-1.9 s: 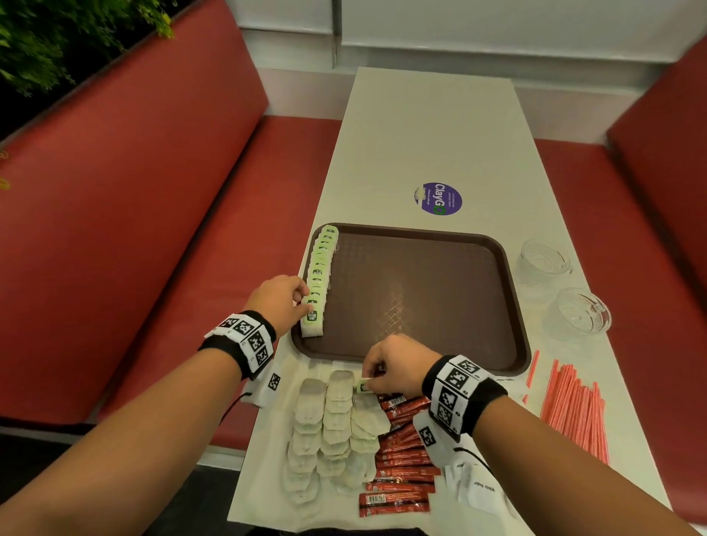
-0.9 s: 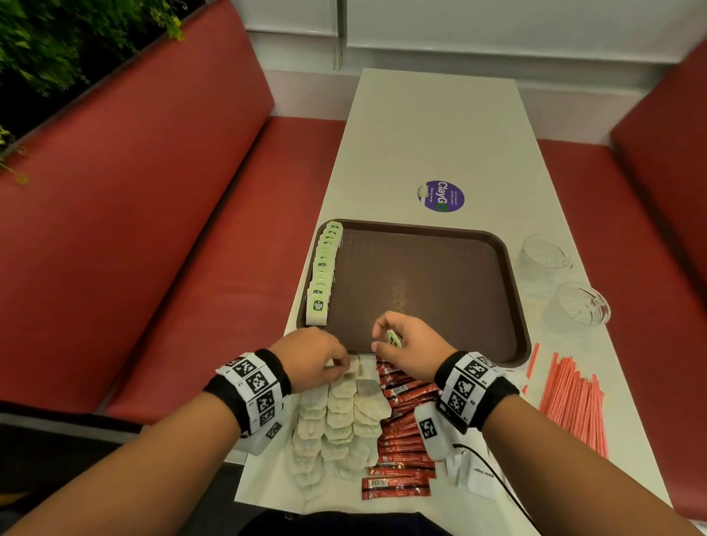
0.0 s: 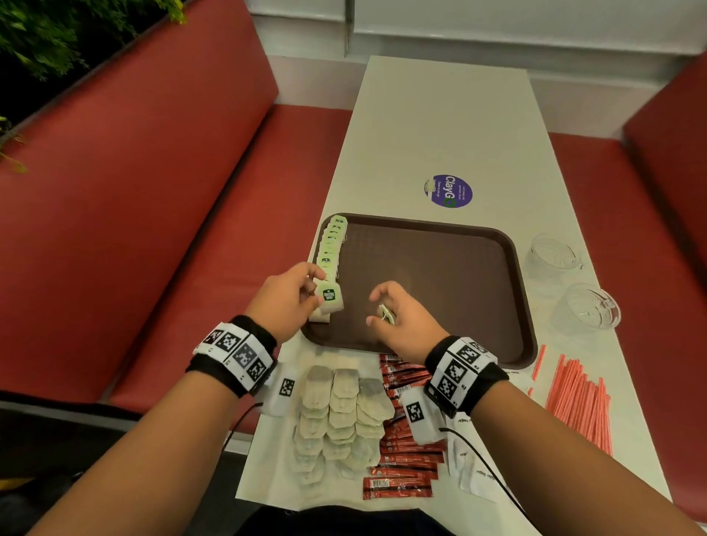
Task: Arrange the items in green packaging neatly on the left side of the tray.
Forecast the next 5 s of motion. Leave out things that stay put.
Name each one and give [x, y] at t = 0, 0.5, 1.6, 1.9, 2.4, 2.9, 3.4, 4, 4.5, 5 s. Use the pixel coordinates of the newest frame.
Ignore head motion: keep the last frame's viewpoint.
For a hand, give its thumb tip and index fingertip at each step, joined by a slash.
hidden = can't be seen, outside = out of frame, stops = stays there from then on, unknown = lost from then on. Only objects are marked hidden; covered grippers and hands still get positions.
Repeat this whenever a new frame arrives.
green-tagged tea bag: [386, 315] [384, 315] [328, 293] [321, 318] [323, 330] [323, 324] stops
green-tagged tea bag: [329, 297] [324, 315] [320, 318] hidden hidden hidden hidden hidden hidden hidden
green-tagged tea bag: [317, 388] [317, 388] [317, 388] [317, 388] [317, 388] [317, 388] [321, 383] [368, 309] [351, 229] [356, 240]
green-tagged tea bag: [374, 398] [374, 398] [374, 398] [374, 398] [374, 398] [374, 398] [372, 392] [391, 310] [404, 285] [407, 283]
left hand: [318, 298]/[324, 281] [316, 310]/[314, 296] [324, 284]/[327, 285] [321, 308]/[323, 298] [334, 322]/[320, 310] [312, 430]/[321, 390] [322, 378]/[321, 373] [365, 310]/[366, 305] [353, 233]/[343, 220] [358, 237]/[353, 234]
right hand: [368, 318]/[371, 304] [380, 319]/[385, 322] [365, 330]/[367, 316] [390, 352]/[390, 348] [388, 355]/[390, 351] [382, 434]/[363, 386] [376, 390]/[382, 389] [361, 316]/[372, 321] [401, 288]/[406, 289] [401, 286]/[401, 289]

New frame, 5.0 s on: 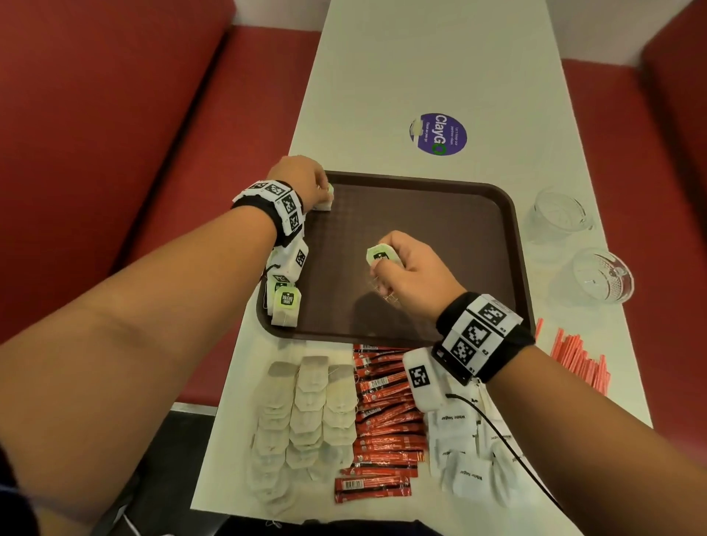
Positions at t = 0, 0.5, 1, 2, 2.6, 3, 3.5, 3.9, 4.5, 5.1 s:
green-tagged tea bag: [382, 259] [377, 244] [340, 177] [328, 191] [325, 196] [313, 206] [313, 206] [313, 206] hidden hidden
green-tagged tea bag: [313, 374] [313, 374] [313, 374] [313, 374] [313, 374] [314, 375] [311, 371] [326, 317] [318, 218] [319, 205]
green-tagged tea bag: [341, 387] [341, 387] [341, 387] [341, 387] [341, 387] [341, 387] [334, 375] [353, 317] [369, 275] [376, 276]
left hand: [327, 196]/[322, 192] [351, 179]/[341, 182] [339, 167]/[342, 166] [333, 202]/[319, 174] [342, 190]/[330, 172] [320, 393]/[322, 366] [306, 359]/[307, 360] [313, 308]/[312, 313] [310, 219]/[305, 225] [315, 200]/[306, 190]
right hand: [376, 262]/[375, 265] [370, 239]/[372, 242] [359, 274]/[374, 249] [383, 348]/[381, 344] [364, 353]/[365, 340] [342, 429]/[333, 387] [336, 374]/[349, 377] [329, 329]/[334, 316] [356, 279]/[360, 267] [364, 275]/[368, 279]

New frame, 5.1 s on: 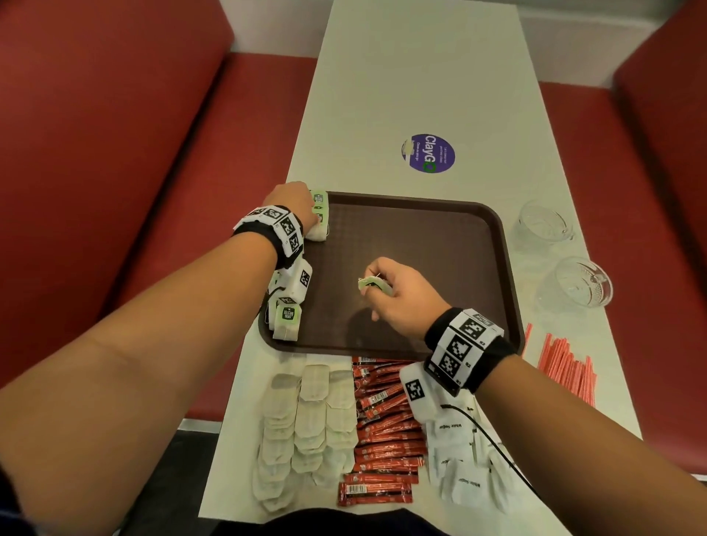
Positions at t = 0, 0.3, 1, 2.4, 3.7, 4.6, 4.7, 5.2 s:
green-tagged tea bag: [374, 286] [375, 275] [363, 267] [321, 231] [312, 242] hidden hidden hidden
green-tagged tea bag: [315, 382] [315, 382] [315, 382] [315, 382] [323, 345] [311, 238] [312, 238] [318, 245]
green-tagged tea bag: [341, 390] [341, 390] [341, 390] [341, 390] [357, 332] [379, 304] [379, 304] [374, 291]
left hand: [315, 216]/[306, 207] [330, 223]/[315, 217] [354, 254]/[352, 255] [337, 217]/[317, 211] [320, 340]/[324, 339] [313, 234]/[304, 228] [310, 232]/[299, 228] [329, 234]/[305, 223]
right hand: [363, 286]/[367, 288] [368, 272]/[370, 276] [356, 266]/[359, 267] [383, 356]/[384, 351] [345, 340]/[358, 334] [369, 306]/[378, 306] [370, 306]/[379, 308] [362, 290]/[365, 295]

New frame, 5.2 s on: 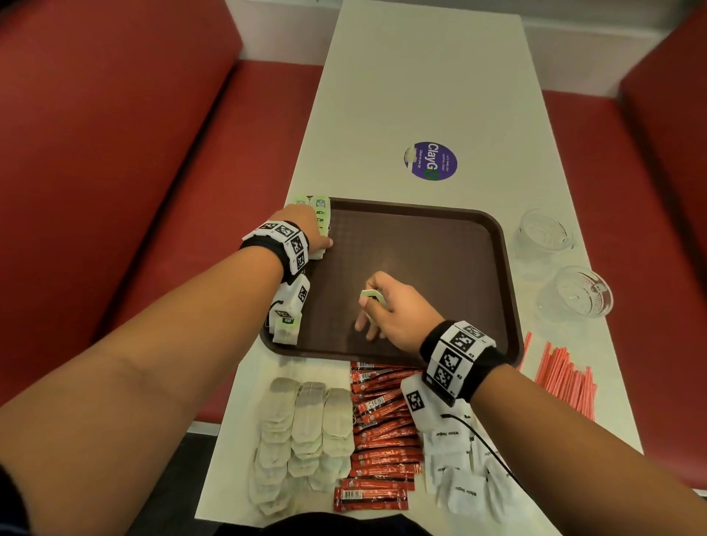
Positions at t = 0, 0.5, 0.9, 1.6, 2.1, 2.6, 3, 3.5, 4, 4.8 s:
green-tagged tea bag: [373, 297] [369, 290] [363, 278] [314, 250] [317, 260] [309, 261] [309, 261] [309, 261] [309, 261] hidden
green-tagged tea bag: [308, 410] [308, 410] [308, 410] [308, 410] [308, 410] [308, 410] [302, 415] [311, 400] [318, 340] [313, 262]
green-tagged tea bag: hidden hidden hidden [338, 413] [338, 413] [338, 413] [335, 409] [341, 367] [347, 341] [366, 314]
left hand: [331, 240]/[306, 229] [375, 254]/[365, 255] [358, 268]/[358, 267] [310, 236]/[313, 233] [329, 243]/[310, 228] [308, 357]/[301, 355] [313, 444]/[313, 408] [307, 389]/[309, 388] [313, 326]/[317, 331] [310, 261]/[301, 248]
right hand: [361, 295]/[364, 301] [356, 284]/[363, 287] [347, 289]/[356, 286] [344, 438]/[335, 396] [339, 442]/[329, 407] [339, 442]/[324, 410] [331, 409]/[324, 393] [336, 375]/[349, 376] [320, 350]/[325, 356] [355, 329]/[364, 304]

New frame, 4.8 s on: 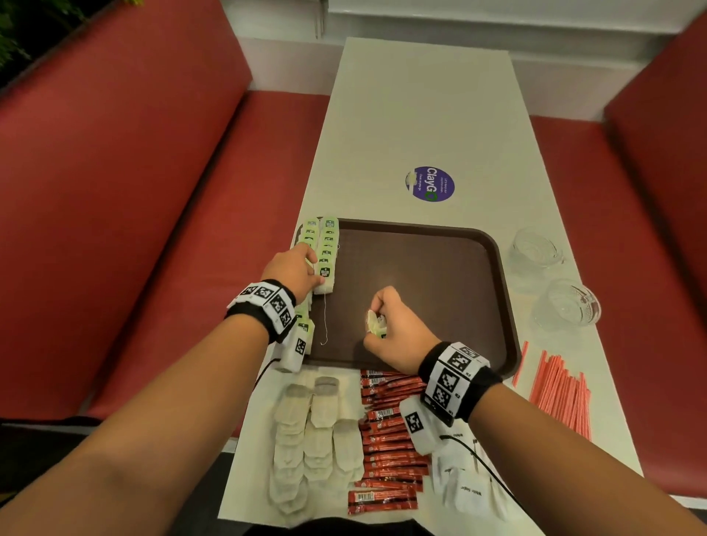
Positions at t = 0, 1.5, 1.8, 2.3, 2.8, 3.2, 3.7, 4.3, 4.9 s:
green-tagged tea bag: [324, 277] [345, 258] [336, 282] [338, 297] [342, 290] [340, 270] [342, 264] [318, 253] [326, 273]
green-tagged tea bag: [376, 324] [376, 303] [375, 301] hidden hidden hidden [370, 273] [374, 285] [391, 303]
left hand: [322, 277]/[314, 265] [338, 253]/[334, 246] [333, 276]/[330, 270] [341, 290]/[334, 281] [341, 280]/[342, 284] [332, 262]/[341, 267] [340, 255]/[345, 257] [319, 243]/[321, 242] [328, 266]/[324, 257]
right hand: [366, 338]/[373, 315] [363, 248]/[336, 275] [348, 269]/[339, 280] [345, 270]/[337, 275] [344, 284]/[336, 274] [337, 287]/[332, 280] [337, 289]/[339, 267] [342, 297]/[355, 278] [372, 318]/[383, 299]

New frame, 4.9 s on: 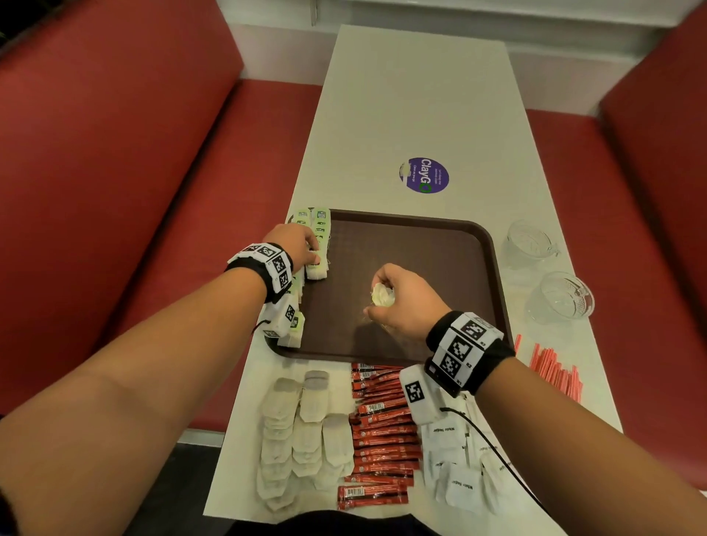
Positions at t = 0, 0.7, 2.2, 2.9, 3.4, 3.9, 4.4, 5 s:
green-tagged tea bag: [382, 295] [378, 291] [325, 268] [315, 278] [318, 286] hidden hidden hidden
green-tagged tea bag: hidden hidden [357, 274] [372, 275] [369, 284] [361, 286] [340, 273] [312, 288]
left hand: [319, 258]/[315, 249] [342, 250]/[324, 247] [324, 260]/[322, 261] [317, 267]/[316, 257] [331, 263]/[318, 254] [354, 281]/[356, 272] [325, 261]/[330, 261] [307, 272]/[310, 271]
right hand: [363, 310]/[374, 291] [372, 305]/[375, 292] [330, 281]/[334, 279] [373, 282]/[372, 284] [363, 287]/[366, 287] [351, 281]/[356, 286] [343, 292]/[352, 282] [377, 315]/[384, 303]

